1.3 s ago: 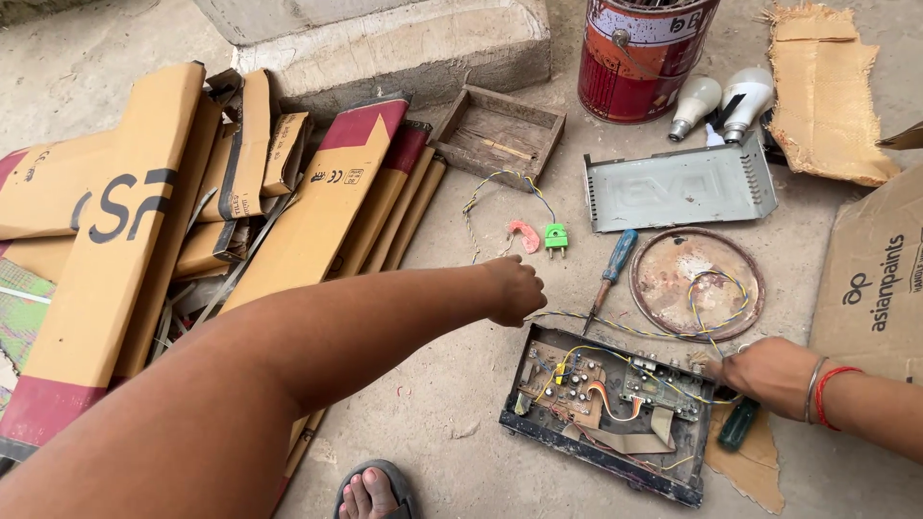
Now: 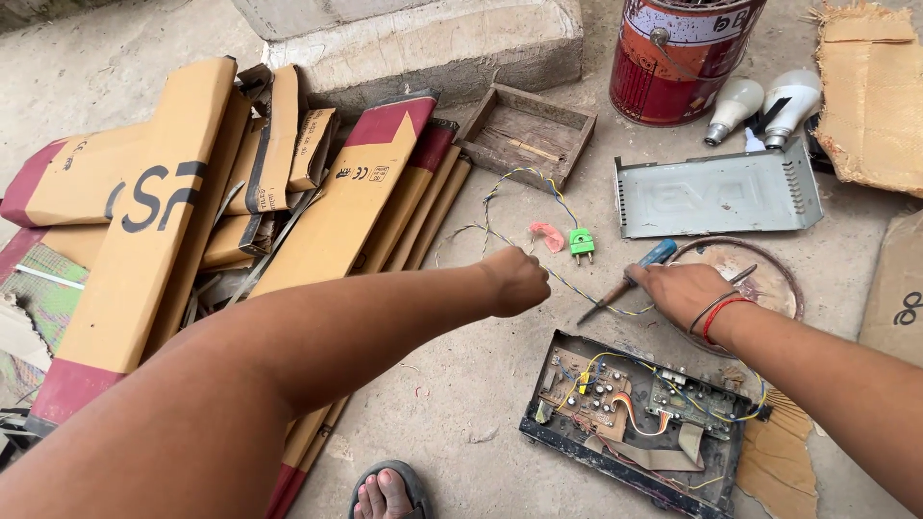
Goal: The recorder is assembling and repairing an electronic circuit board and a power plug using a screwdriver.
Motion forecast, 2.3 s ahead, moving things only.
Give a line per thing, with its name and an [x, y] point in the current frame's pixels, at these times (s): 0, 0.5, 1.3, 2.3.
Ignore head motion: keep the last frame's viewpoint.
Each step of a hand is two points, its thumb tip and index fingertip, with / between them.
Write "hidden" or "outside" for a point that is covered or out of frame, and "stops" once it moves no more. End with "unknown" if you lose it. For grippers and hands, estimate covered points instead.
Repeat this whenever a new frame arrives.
blue-handled screwdriver: [632, 280] [626, 254] [610, 260] [610, 260]
twisted yellow-blue wire with green plug: [584, 296] [608, 265] [568, 110] [591, 298]
left hand: [522, 294]/[518, 293] [599, 309]/[599, 267] [511, 200]/[474, 137] [548, 368]/[563, 343]
right hand: [660, 285]/[639, 272] [616, 268]/[609, 285] [628, 185]/[619, 193] [575, 383]/[574, 343]

